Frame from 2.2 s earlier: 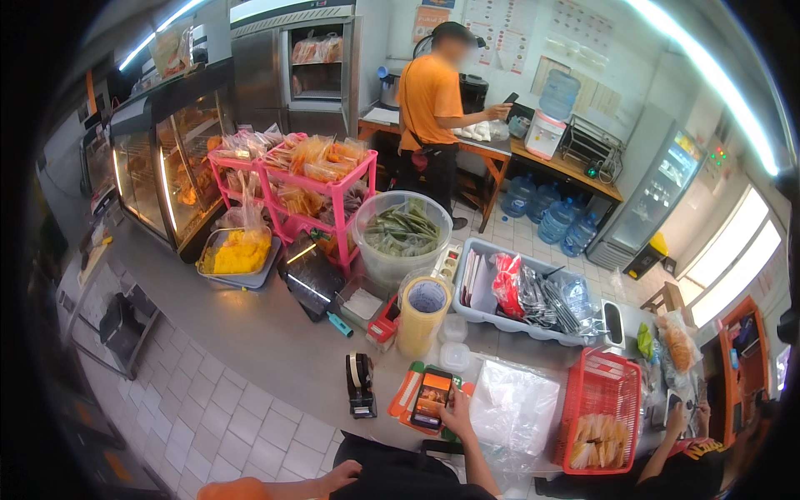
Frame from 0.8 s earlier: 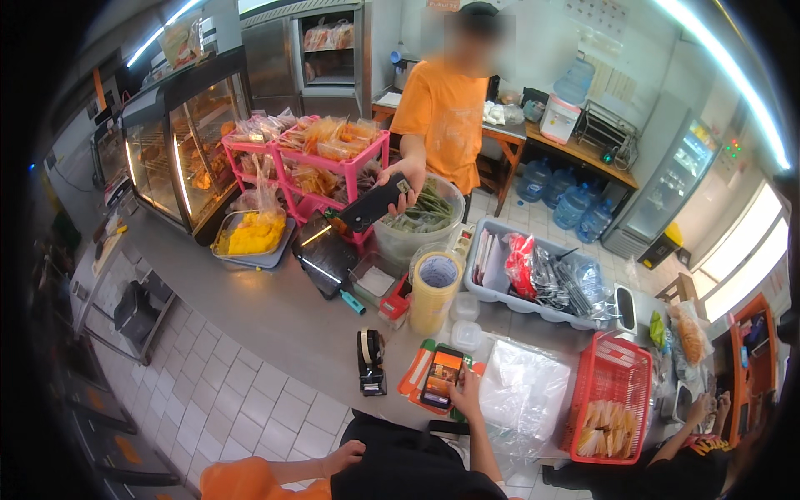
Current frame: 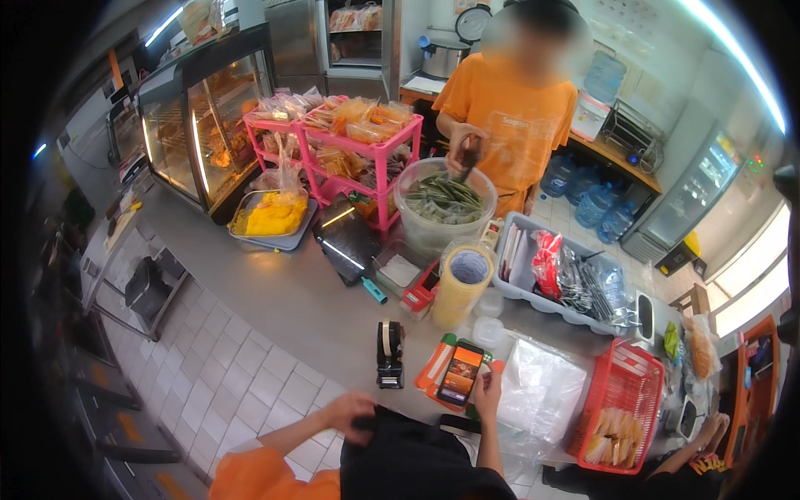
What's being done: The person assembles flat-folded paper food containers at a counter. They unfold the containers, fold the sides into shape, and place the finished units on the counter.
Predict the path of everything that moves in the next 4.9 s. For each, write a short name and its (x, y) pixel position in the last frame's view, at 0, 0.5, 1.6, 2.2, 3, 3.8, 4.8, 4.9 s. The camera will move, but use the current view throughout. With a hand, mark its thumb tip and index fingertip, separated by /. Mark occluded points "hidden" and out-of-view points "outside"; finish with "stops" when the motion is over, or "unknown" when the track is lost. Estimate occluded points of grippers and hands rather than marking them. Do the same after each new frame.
left hand: (367, 435)/(371, 413) (375, 266)/(373, 246) (354, 274)/(356, 261) (349, 282)/(348, 272) (340, 259)/(340, 234) (330, 279)/(325, 265) (290, 353)/(278, 355) (293, 355)/(282, 357)
right hand: (479, 376)/(488, 363) (498, 388)/(505, 382) (511, 407)/(520, 405) (511, 406)/(522, 406) (510, 400)/(517, 398) (474, 378)/(480, 365) (468, 378)/(474, 366) (466, 377)/(472, 364)

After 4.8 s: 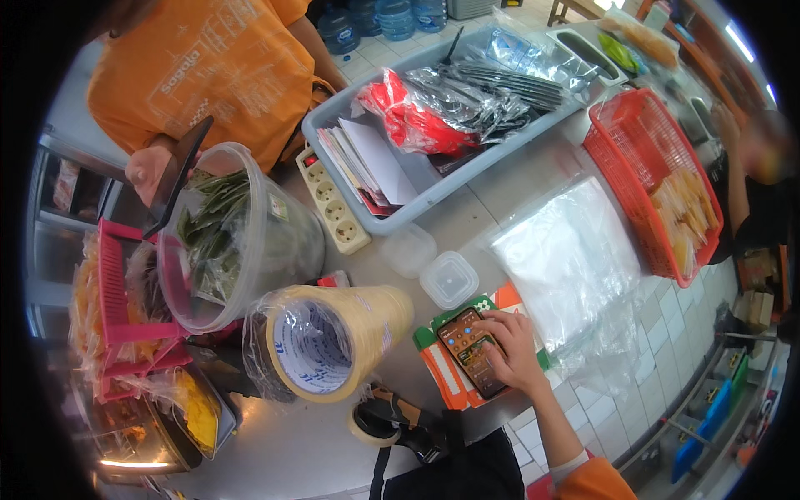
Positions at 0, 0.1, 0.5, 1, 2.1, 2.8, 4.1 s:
black smartphone with orange screen: (472, 354) (472, 354) (472, 354) (472, 354) (472, 354) (479, 354) (499, 356)
stack of flat printed paper containers: (450, 369) (450, 369) (450, 369) (450, 369) (450, 369) (483, 324) outside
left hand: (350, 463)/(349, 467) (353, 461)/(352, 465) (367, 459)/(364, 465) (401, 473)/(394, 478) (486, 404)/(455, 379) (430, 368)/(415, 363) outside
right hand: (490, 345)/(481, 329) (486, 346)/(476, 329) (487, 347)/(472, 332) (488, 346)/(474, 331) (593, 286)/(590, 282) (485, 383)/(503, 327) (497, 380)/(505, 309)

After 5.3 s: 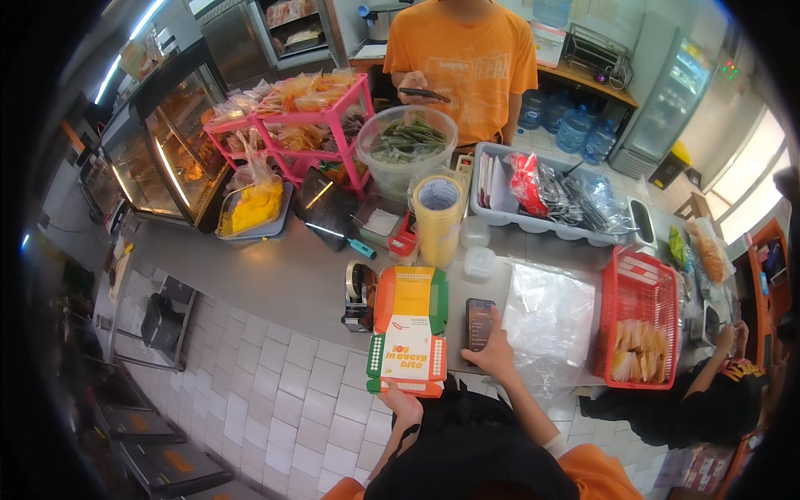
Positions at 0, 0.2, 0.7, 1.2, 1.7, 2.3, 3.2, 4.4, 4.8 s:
stack of flat printed paper containers: (409, 331) (411, 331) (414, 339) (460, 345) stops
orange, green and white paper container: hidden hidden hidden hidden (405, 330) (391, 351) (339, 389) (336, 383) (349, 383)
left hand: (389, 377)/(384, 372) (395, 375)/(393, 373) (407, 398)/(416, 360) (400, 391)/(414, 351) (374, 345)/(380, 339) (348, 381)/(352, 368) (371, 389)/(367, 383) (358, 399)/(356, 398) (369, 443)/(356, 412)
right hand: (465, 354)/(497, 306) (457, 341)/(480, 297) (463, 340)/(479, 314) (476, 354)/(483, 329) (577, 232)/(601, 208) (386, 389)/(361, 381) (387, 397)/(380, 386) (392, 412)/(389, 403) (382, 446)/(380, 431)

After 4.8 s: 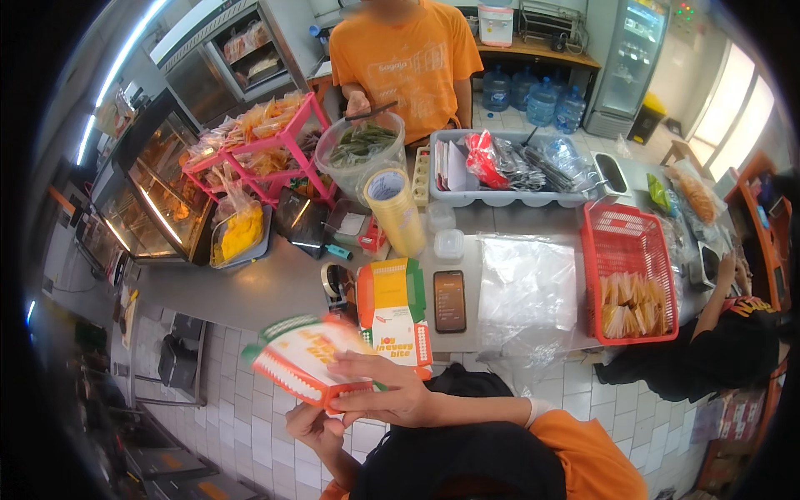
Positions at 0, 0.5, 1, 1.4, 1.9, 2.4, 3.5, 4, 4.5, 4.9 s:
orange, green and white paper container: (312, 361) (310, 401) (362, 353) (357, 371) (341, 397) (357, 374) (399, 302) (423, 314) (330, 260) (297, 250)
left hand: (338, 417)/(329, 391) (259, 417)/(283, 410) (299, 403)/(305, 411) (311, 414)/(322, 411) (328, 410)/(325, 412) (372, 375)/(367, 374) (403, 324)/(403, 314) (414, 320)/(425, 327) (322, 283)/(322, 280) (272, 281)/(272, 273)
right hand: (348, 418)/(339, 401) (344, 385)/(328, 353) (355, 419)/(333, 427) (348, 419)/(336, 416) (365, 428)/(347, 396) (402, 384)/(382, 383) (419, 301)/(453, 273) (431, 331)/(424, 317) (344, 275)/(338, 253) (323, 248)/(320, 231)

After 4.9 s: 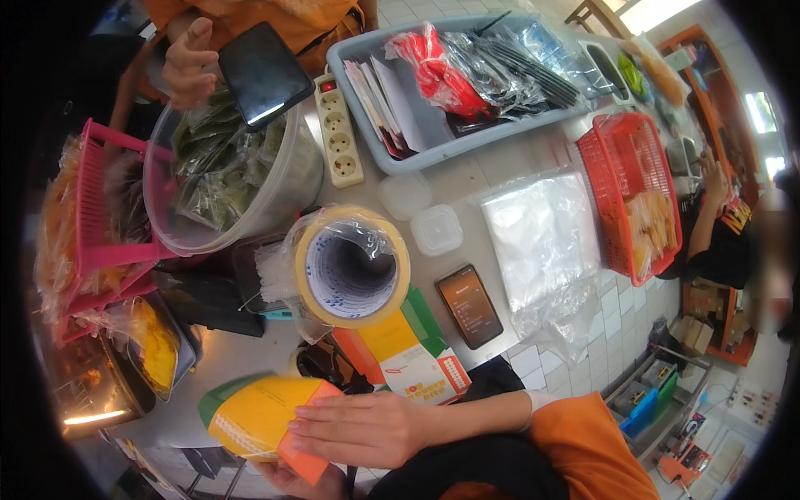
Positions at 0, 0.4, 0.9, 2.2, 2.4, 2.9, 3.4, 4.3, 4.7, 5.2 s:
orange, green and white paper container: (269, 422) (260, 429) (273, 404) (282, 394) (280, 402) (284, 406) (244, 427) (265, 434) (273, 430) (300, 416)
left hand: (273, 456)/(254, 435) (295, 424)/(283, 407) (304, 409)/(298, 399) (280, 438)/(274, 429) (283, 444)/(284, 434) (310, 473)/(294, 457) (255, 462)/(251, 417) (283, 407)/(262, 393) (292, 403)/(272, 388) (349, 412)/(330, 397)
right hand: (333, 445)/(303, 431) (314, 436)/(269, 420) (325, 426)/(313, 417) (323, 457)/(289, 462) (308, 462)/(283, 463) (320, 458)/(321, 450) (299, 429)/(266, 437) (294, 437)/(282, 424) (317, 427)/(300, 422) (341, 458)/(288, 443)

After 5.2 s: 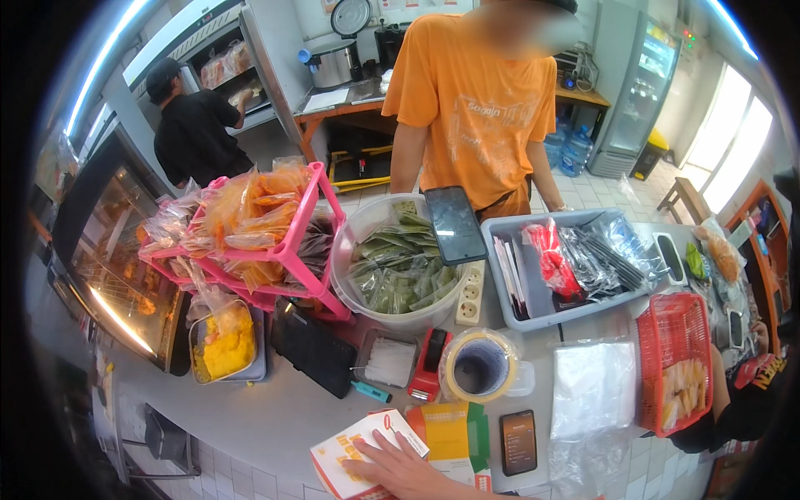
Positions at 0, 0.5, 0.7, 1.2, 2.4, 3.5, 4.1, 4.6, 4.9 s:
orange, green and white paper container: (365, 456) outside outside outside outside (326, 435) (287, 499) stops
orange, green and white paper container: hidden hidden hidden hidden hidden (457, 459) outside outside outside
left hand: (401, 473)/(394, 456) outside outside outside outside (296, 435)/(293, 420) outside outside outside
right hand: outside/(353, 464) outside outside outside outside outside/(448, 476) outside outside outside

